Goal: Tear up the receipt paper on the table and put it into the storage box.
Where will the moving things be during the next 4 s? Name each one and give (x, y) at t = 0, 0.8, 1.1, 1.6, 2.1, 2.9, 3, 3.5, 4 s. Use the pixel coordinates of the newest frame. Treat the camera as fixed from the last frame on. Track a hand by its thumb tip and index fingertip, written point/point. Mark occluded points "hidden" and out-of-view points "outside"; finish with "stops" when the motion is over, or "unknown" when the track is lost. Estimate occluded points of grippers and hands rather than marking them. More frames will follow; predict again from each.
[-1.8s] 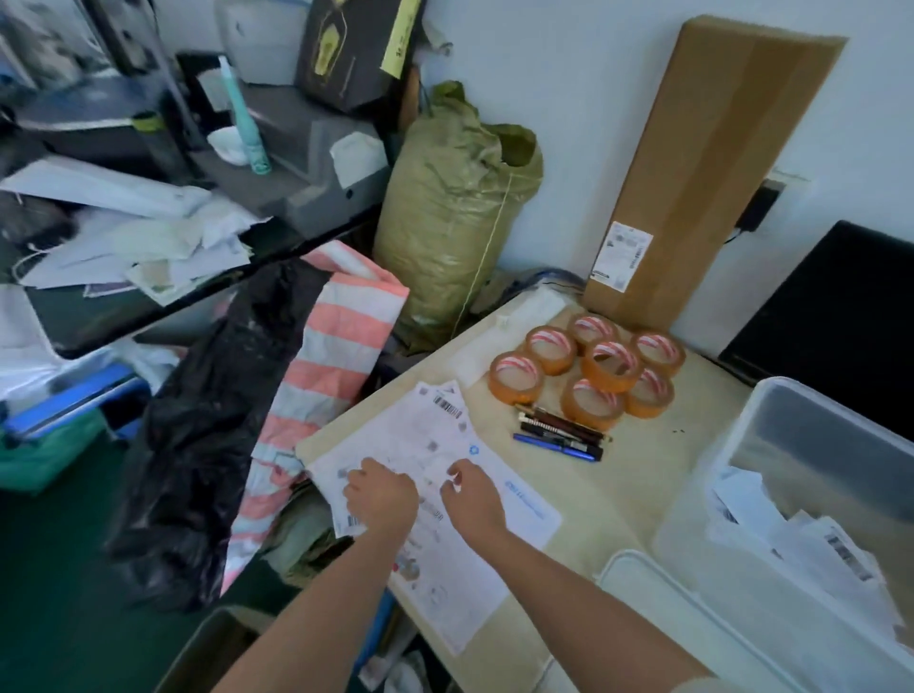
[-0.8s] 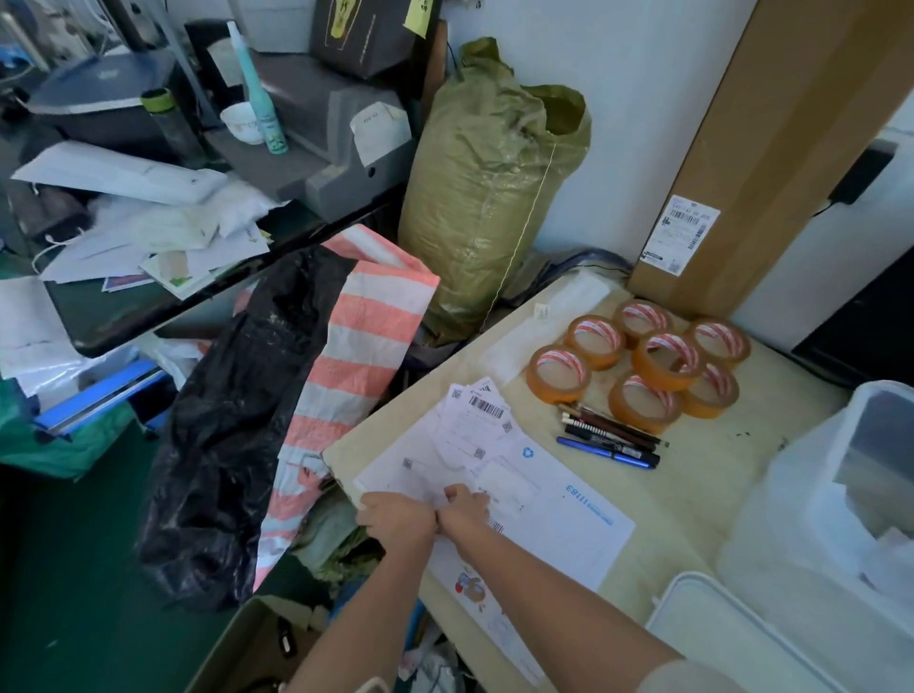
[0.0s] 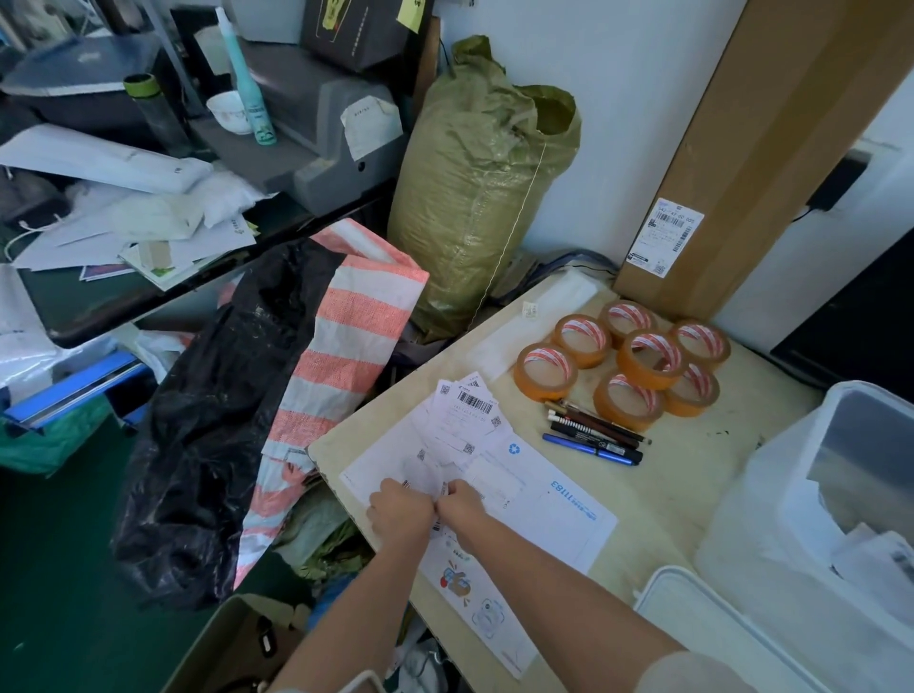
torn receipt pieces: (428, 479) (471, 423) (553, 394) (843, 395) outside (876, 575) (876, 575) (876, 575) hidden
left hand: (414, 502)/(398, 495) (450, 446)/(454, 444) (530, 414)/(532, 408) (801, 397)/(804, 399) outside/(913, 534) (862, 430)/(871, 423) (805, 390)/(805, 382) (514, 425)/(481, 417) (477, 415)/(437, 416)
right hand: (444, 506)/(444, 497) (483, 444)/(478, 433) (549, 416)/(550, 401) (868, 434)/(858, 408) outside outside (856, 412)/(862, 395) (553, 420)/(541, 405) (475, 413)/(490, 409)

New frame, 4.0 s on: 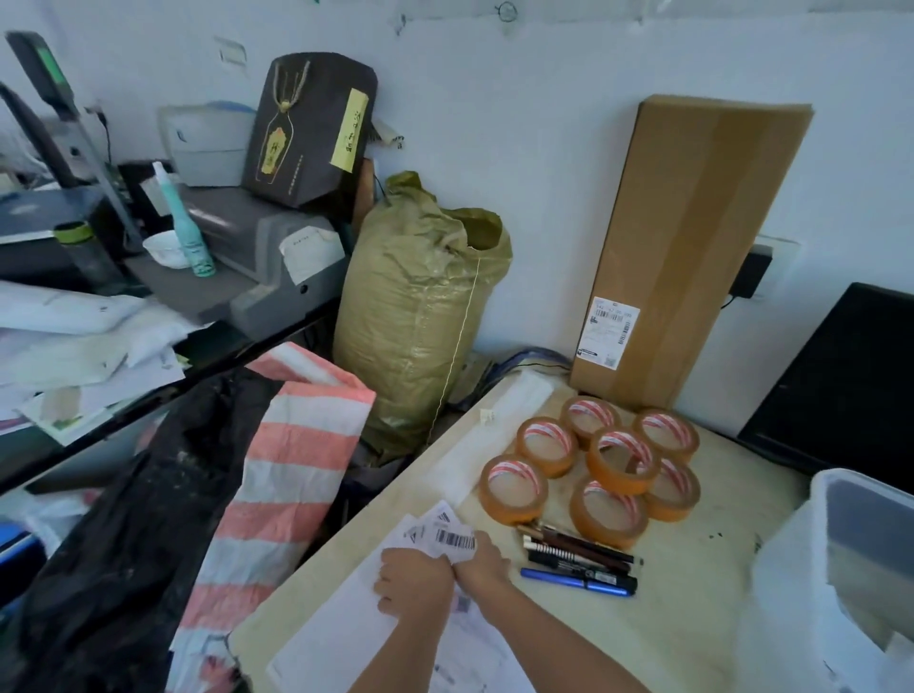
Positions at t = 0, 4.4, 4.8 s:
torn receipt pieces with barcode: (436, 543) outside outside
left hand: (442, 553)/(396, 561) outside outside
right hand: (439, 552)/(457, 542) outside outside

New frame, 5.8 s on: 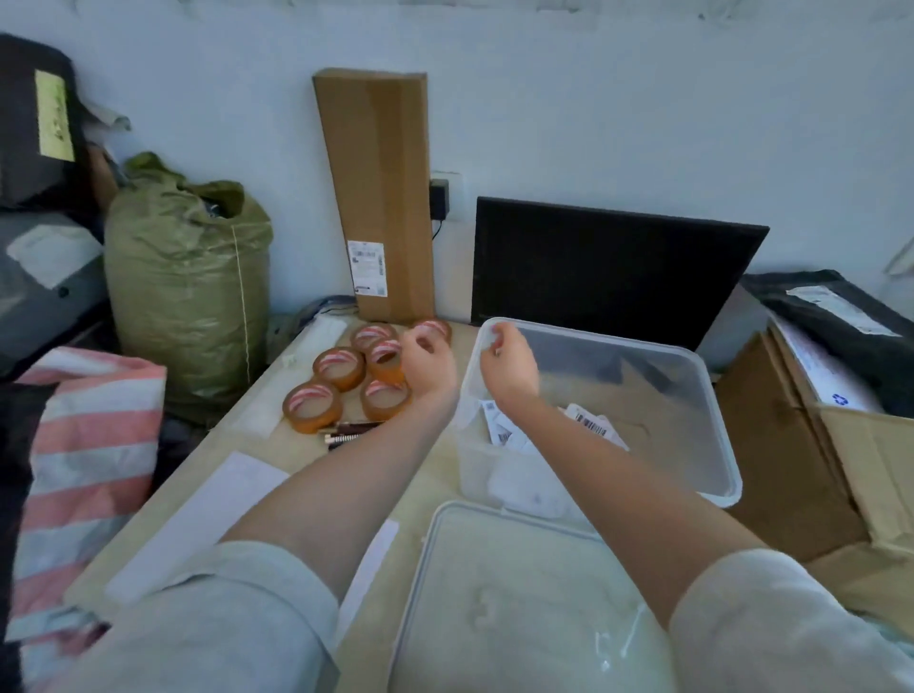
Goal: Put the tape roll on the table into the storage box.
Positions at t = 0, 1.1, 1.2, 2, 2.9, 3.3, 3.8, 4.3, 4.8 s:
brown tape roll: (311, 406) (310, 409) (311, 412) (401, 318) (506, 438) (500, 461) (499, 463) (500, 450) (500, 450)
brown tape roll: (338, 367) (337, 365) (335, 366) (416, 261) (513, 391) (507, 412) stops
brown tape roll: (388, 359) (390, 356) (390, 354) (493, 271) (567, 419) stops
brown tape roll: (384, 399) (386, 413) (387, 414) (494, 343) (564, 491) (563, 492) (563, 520) (549, 514) (549, 514)
left hand: (430, 336)/(431, 332) (337, 384)/(346, 378) (334, 388)/(343, 380) (416, 301)/(419, 281) (509, 406)/(515, 392) (506, 441)/(509, 423) (505, 438)/(501, 431) (512, 294)/(510, 291) (395, 344)/(392, 328)
right hand: (496, 351)/(492, 330) (379, 380)/(382, 374) (383, 376)/(384, 377) (483, 307)/(485, 288) (565, 432)/(552, 410) (551, 440)/(554, 432) (541, 439)/(553, 439) (528, 315)/(529, 324) (434, 351)/(428, 328)

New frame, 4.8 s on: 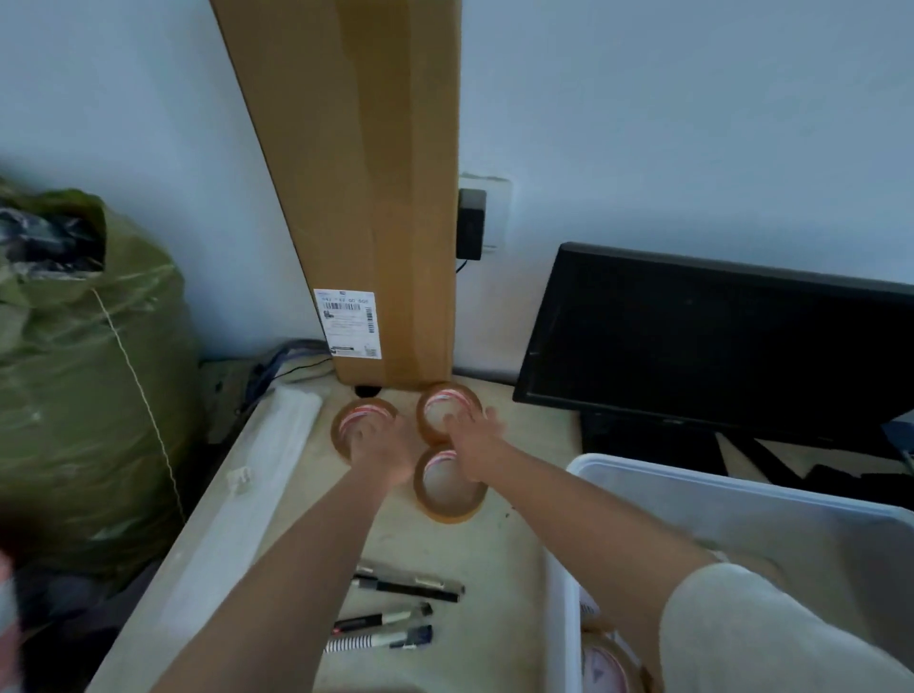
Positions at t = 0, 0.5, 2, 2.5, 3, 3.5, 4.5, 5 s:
brown tape roll: (364, 427) (375, 435) (661, 522) (682, 623) (712, 625) (717, 630) (679, 601) (674, 618)
brown tape roll: (448, 412) (446, 420) (818, 638) outside outside outside outside outside
brown tape roll: (450, 483) (456, 499) (826, 643) (794, 597) (777, 622) (787, 631) (783, 652) (783, 652)
left hand: (404, 449)/(396, 413) (427, 440)/(426, 422) (756, 613)/(768, 628) outside outside outside/(853, 679) (725, 668)/(696, 659) (439, 583)/(434, 562)
right hand: (466, 456)/(451, 411) (442, 450)/(439, 438) (857, 581)/(834, 554) (779, 574)/(794, 526) (775, 612)/(761, 609) (777, 608)/(765, 584) (719, 582)/(698, 564) (492, 584)/(468, 548)

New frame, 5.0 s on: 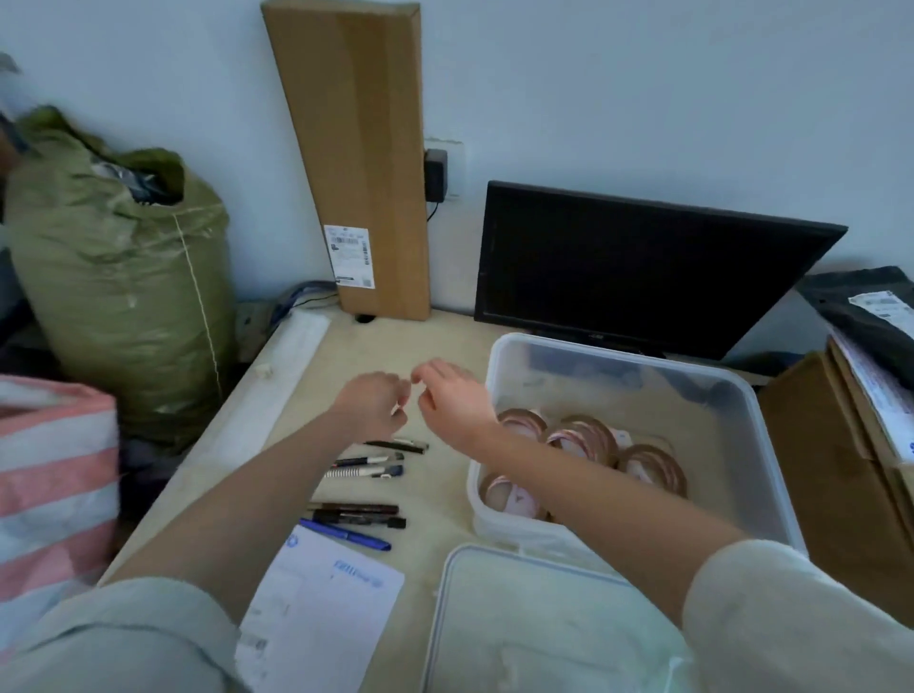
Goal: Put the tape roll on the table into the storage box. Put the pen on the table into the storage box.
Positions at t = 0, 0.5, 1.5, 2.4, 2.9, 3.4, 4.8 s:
bunch of dark marker pens: (357, 514) (373, 514) (562, 404) (540, 479) (529, 517) stops
blue pen: (347, 534) (347, 534) (347, 534) (347, 534) (334, 529) (370, 490) (535, 371)
bunch of black-and-white pens: (364, 466) (364, 466) (364, 466) (364, 466) (383, 468) (389, 445) (511, 389)
left hand: (400, 409)/(399, 402) (360, 520)/(376, 488) (561, 414)/(564, 392) (365, 432)/(360, 430) (357, 469)/(368, 445) (359, 441)/(370, 429) (499, 384)/(506, 370)
right hand: (427, 387)/(415, 373) (400, 512)/(392, 484) (559, 405)/(563, 383) (361, 446)/(351, 442) (371, 538)/(366, 512) (404, 476)/(407, 470) (553, 359)/(557, 357)

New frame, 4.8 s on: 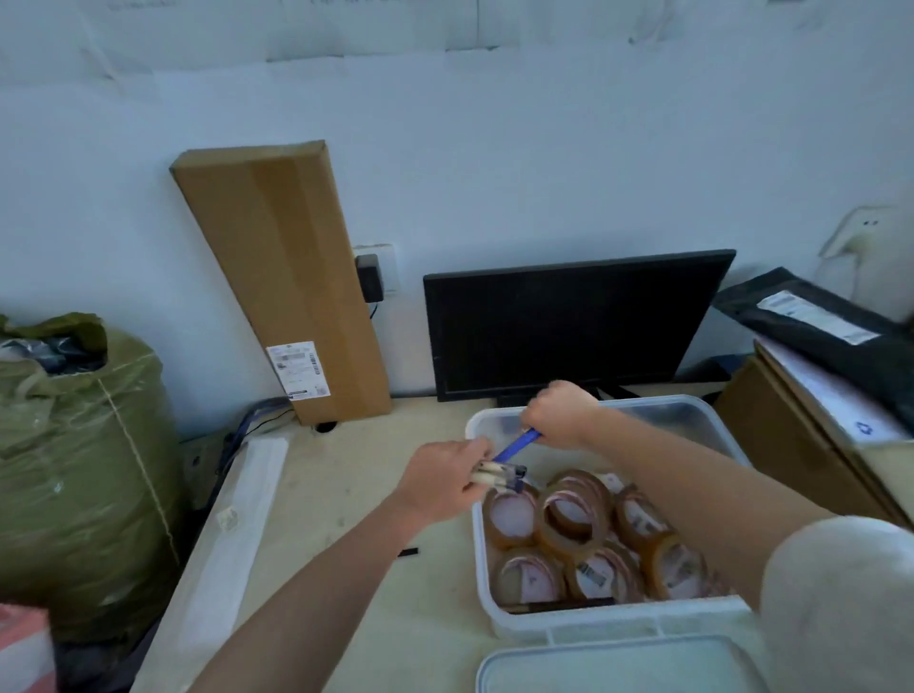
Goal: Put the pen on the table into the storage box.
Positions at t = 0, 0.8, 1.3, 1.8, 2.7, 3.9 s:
blue pen: (516, 446) (613, 555) stops
bunch of black-and-white pens: (498, 474) (554, 576) (554, 576) hidden hidden hidden
thin black pen: (407, 552) (407, 552) (373, 556) (379, 549) (382, 540) (574, 546)
left hand: (485, 471)/(487, 453) (436, 487)/(423, 502) (354, 576)/(359, 537) (362, 556)/(373, 532) (363, 551)/(369, 534) (554, 540)/(545, 522)
right hand: (528, 428)/(531, 423) (449, 434)/(445, 429) (399, 565)/(392, 539) (401, 559)/(393, 544) (404, 537)/(392, 521) (591, 541)/(572, 504)

